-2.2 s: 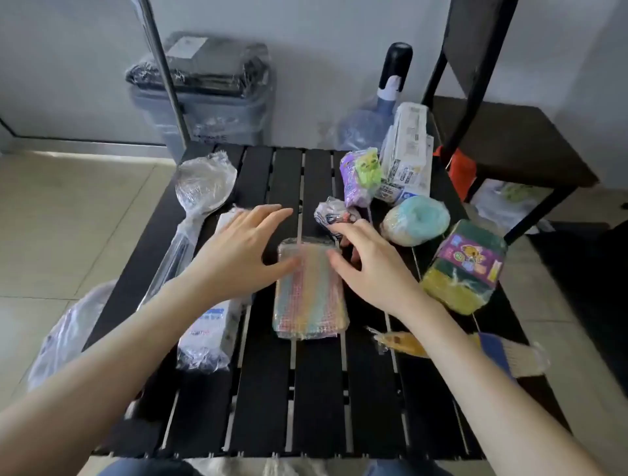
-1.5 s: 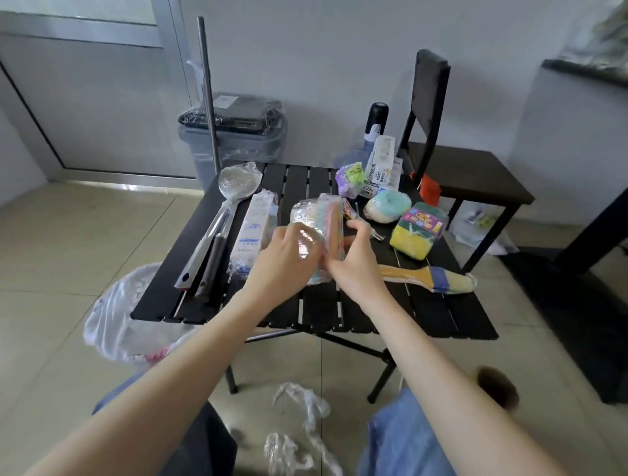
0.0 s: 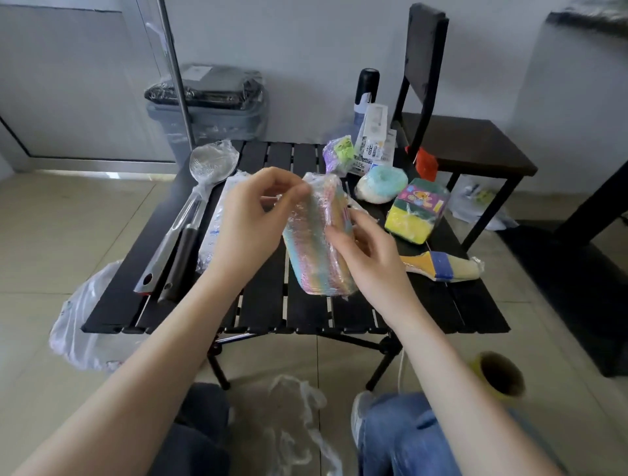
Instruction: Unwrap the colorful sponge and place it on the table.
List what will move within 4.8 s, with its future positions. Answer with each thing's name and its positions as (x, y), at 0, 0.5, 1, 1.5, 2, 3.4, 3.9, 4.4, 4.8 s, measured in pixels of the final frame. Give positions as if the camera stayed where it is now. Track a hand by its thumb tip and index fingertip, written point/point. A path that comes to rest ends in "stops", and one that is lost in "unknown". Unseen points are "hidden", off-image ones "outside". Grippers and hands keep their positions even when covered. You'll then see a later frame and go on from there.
rainbow striped sponge: (318, 236) (314, 222) (324, 199) (334, 193) (327, 200) (337, 200) (338, 195) (333, 200) (328, 202)
clear plastic film from the sponge: (316, 231) (311, 219) (322, 199) (334, 193) (327, 200) (336, 199) (333, 195) (331, 200) (323, 200)
left hand: (305, 186)/(307, 189) (276, 178)/(278, 187) (309, 203)/(301, 183) (301, 215)/(286, 193) (318, 212)/(313, 203) (302, 213)/(304, 216) (301, 203)/(306, 211) (308, 206)/(308, 211) (315, 204)/(308, 222)
right hand: (326, 224)/(319, 210) (327, 197)/(325, 195) (324, 215)/(331, 191) (343, 200)/(372, 162) (330, 211)/(358, 168) (326, 224)/(352, 157) (338, 214)/(342, 171) (344, 198)/(319, 192) (330, 217)/(317, 189)

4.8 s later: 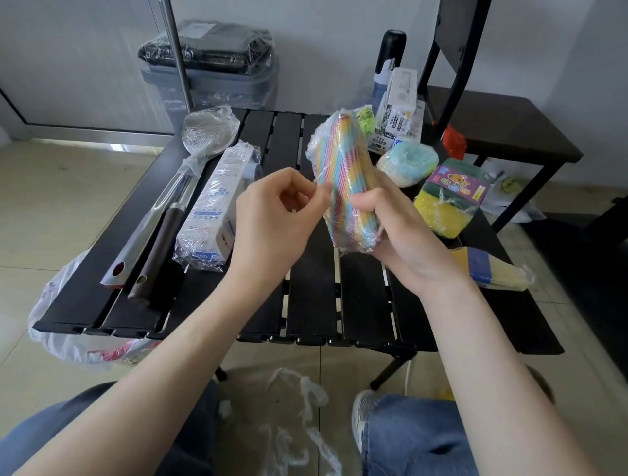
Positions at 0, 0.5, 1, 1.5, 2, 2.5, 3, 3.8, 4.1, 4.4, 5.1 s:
rainbow striped sponge: (345, 182) (343, 185) (351, 213) (351, 237) (349, 244) (355, 244) (356, 250) (366, 252) (357, 258) (322, 256) (344, 264)
clear plastic film from the sponge: (339, 180) (316, 183) (346, 186) (339, 198) (332, 199) (332, 196) (329, 209) (340, 208) (341, 209) (336, 217) (335, 220)
left hand: (328, 184)/(318, 206) (269, 164)/(291, 204) (313, 177)/(324, 179) (323, 187)/(312, 195) (316, 176)/(297, 200) (326, 156)/(351, 177) (346, 165)/(348, 192) (318, 154)/(294, 148) (319, 184)/(317, 188) (329, 176)/(331, 187) (318, 172)/(327, 195)
right hand: (347, 202)/(331, 165) (350, 207)/(332, 178) (350, 203)/(365, 148) (354, 179)/(360, 183) (355, 170)/(352, 184) (352, 173)/(349, 169) (335, 186)/(344, 178) (373, 178)/(361, 187) (379, 179)/(365, 177) (360, 164)/(355, 203) (368, 169)/(370, 188)

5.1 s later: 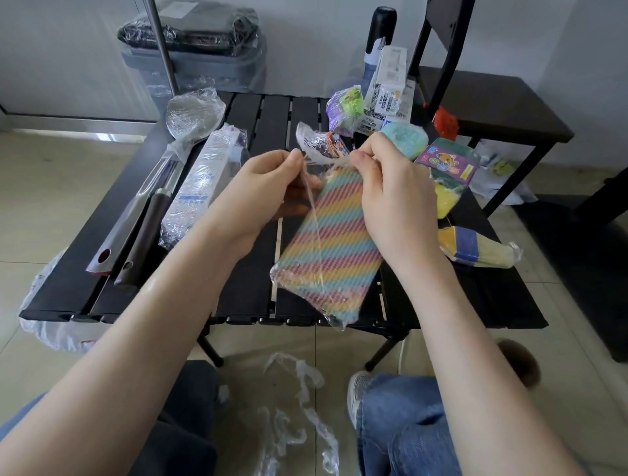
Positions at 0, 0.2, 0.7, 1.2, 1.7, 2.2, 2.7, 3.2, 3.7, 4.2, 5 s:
rainbow striped sponge: (332, 245) (347, 236) (334, 218) (353, 163) (365, 153) (371, 150) (373, 154) (342, 172) (357, 187) (349, 203) (338, 221)
clear plastic film from the sponge: (322, 201) (321, 187) (315, 181) (313, 127) (309, 127) (317, 123) (313, 133) (297, 149) (294, 176) (289, 167) (293, 190)
left hand: (303, 152)/(312, 176) (286, 157)/(290, 176) (286, 153)/(275, 165) (310, 145)/(304, 166) (293, 153)/(295, 164) (318, 194)/(309, 178) (284, 217)/(313, 192) (293, 139)/(301, 187) (254, 115)/(287, 134) (270, 140)/(287, 135) (290, 146)/(288, 188)
right hand: (354, 148)/(357, 167) (394, 136)/(388, 165) (367, 130)/(375, 148) (337, 160)/(353, 142) (349, 151)/(370, 131) (359, 147)/(380, 127) (367, 144)/(378, 127) (354, 158)/(345, 158) (334, 177)/(328, 152) (358, 170)/(347, 173) (343, 146)/(347, 159)

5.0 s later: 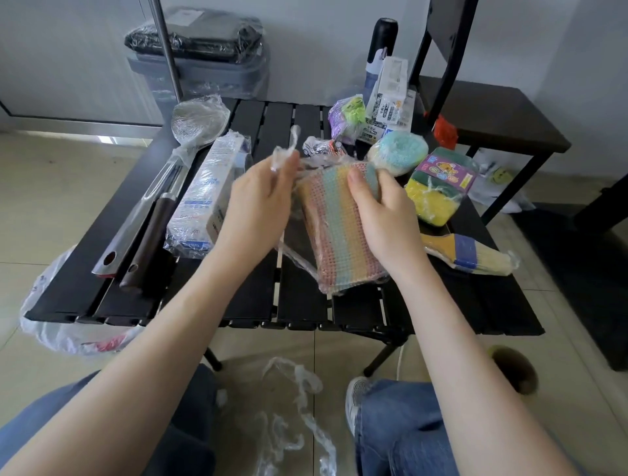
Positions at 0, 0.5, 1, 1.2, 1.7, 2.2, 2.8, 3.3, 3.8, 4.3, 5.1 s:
rainbow striped sponge: (339, 228) (377, 190) (338, 179) (363, 172) (379, 167) (387, 169) (381, 171) (371, 194) (369, 249) (350, 181) (315, 95)
clear plastic film from the sponge: (296, 196) (320, 205) (303, 194) (314, 192) (323, 189) (328, 180) (324, 179) (298, 173) (253, 162) (260, 258) (253, 122)
left hand: (295, 154)/(291, 194) (315, 155)/(344, 206) (333, 175)/(331, 188) (337, 203)/(338, 186) (329, 195)/(328, 218) (361, 206)/(357, 206) (317, 229)/(316, 215) (283, 157)/(298, 159) (220, 137)/(214, 123) (302, 170)/(306, 183) (280, 82)/(258, 72)
right hand: (346, 155)/(349, 167) (402, 157)/(370, 160) (370, 137)/(344, 146) (365, 159)/(370, 151) (397, 156)/(403, 150) (402, 164)/(422, 155) (397, 162)/(407, 156) (382, 174)/(367, 171) (363, 203)/(344, 173) (373, 157)/(390, 143) (324, 102)/(331, 97)

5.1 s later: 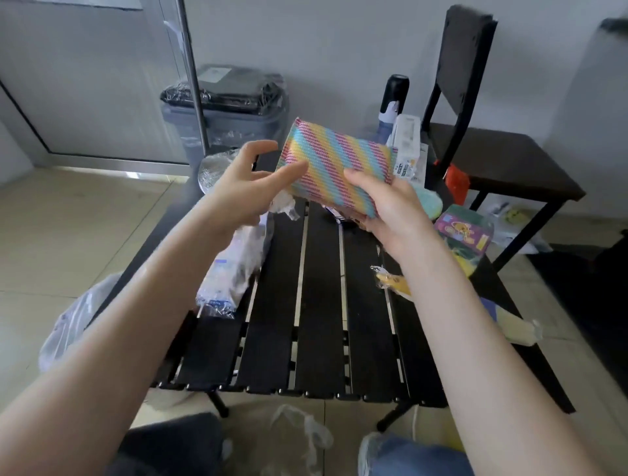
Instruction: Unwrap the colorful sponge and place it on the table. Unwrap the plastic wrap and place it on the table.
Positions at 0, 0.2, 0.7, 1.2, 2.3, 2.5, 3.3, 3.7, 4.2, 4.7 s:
rainbow striped sponge: (337, 168) (318, 134) (306, 164) stops
clear plastic film from the sponge: (282, 204) (276, 162) (273, 191) (267, 149) (54, 349) (54, 349) hidden hidden hidden hidden
wrapped white and blue box: (234, 267) (234, 267) (234, 267) (234, 267) (234, 267) (234, 267) (258, 228) (329, 209) (369, 198) (362, 206)
left hand: (305, 159)/(283, 145) (294, 128)/(279, 120) (296, 162)/(284, 166) (270, 87)/(288, 101) (84, 321)/(80, 270) (79, 291)/(73, 247) (257, 265)/(241, 222) (320, 238)/(315, 207) (298, 215)/(309, 213) (310, 237)/(314, 240)
right hand: (344, 171)/(350, 164) (326, 132)/(358, 132) (332, 162)/(330, 160) (296, 111)/(296, 114) (99, 263)/(72, 253) (106, 257)/(77, 246) (274, 239)/(292, 226) (333, 210)/(341, 193) (360, 197)/(382, 191) (350, 214)/(374, 199)

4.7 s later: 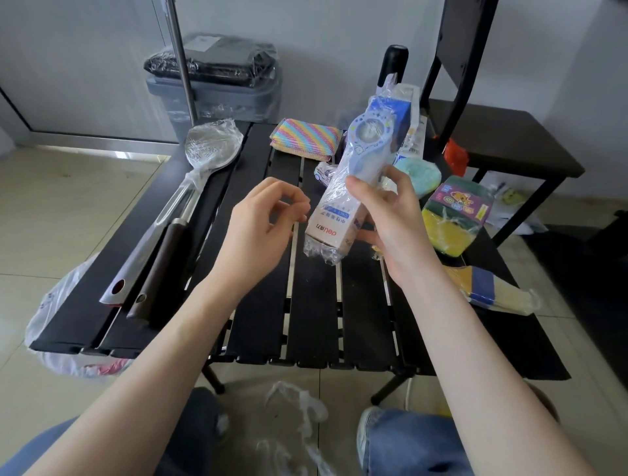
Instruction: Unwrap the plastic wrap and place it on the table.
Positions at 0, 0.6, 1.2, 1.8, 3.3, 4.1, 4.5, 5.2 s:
wrapped white and blue box: (357, 173) (364, 169) (372, 163) (359, 174) (350, 209) (365, 192) (374, 189) (337, 192)
left hand: (303, 205)/(307, 208) (294, 199)/(298, 204) (310, 192)/(312, 206) (301, 179)/(286, 179) (330, 214)/(317, 213) (320, 197)/(320, 206) (334, 226)/(328, 239) (302, 181)/(303, 202)
right hand: (345, 181)/(371, 167) (353, 175)/(375, 160) (343, 190)/(384, 155) (319, 211)/(329, 185) (352, 175)/(339, 174) (376, 160)/(367, 167) (392, 157)/(372, 170) (357, 179)/(333, 177)

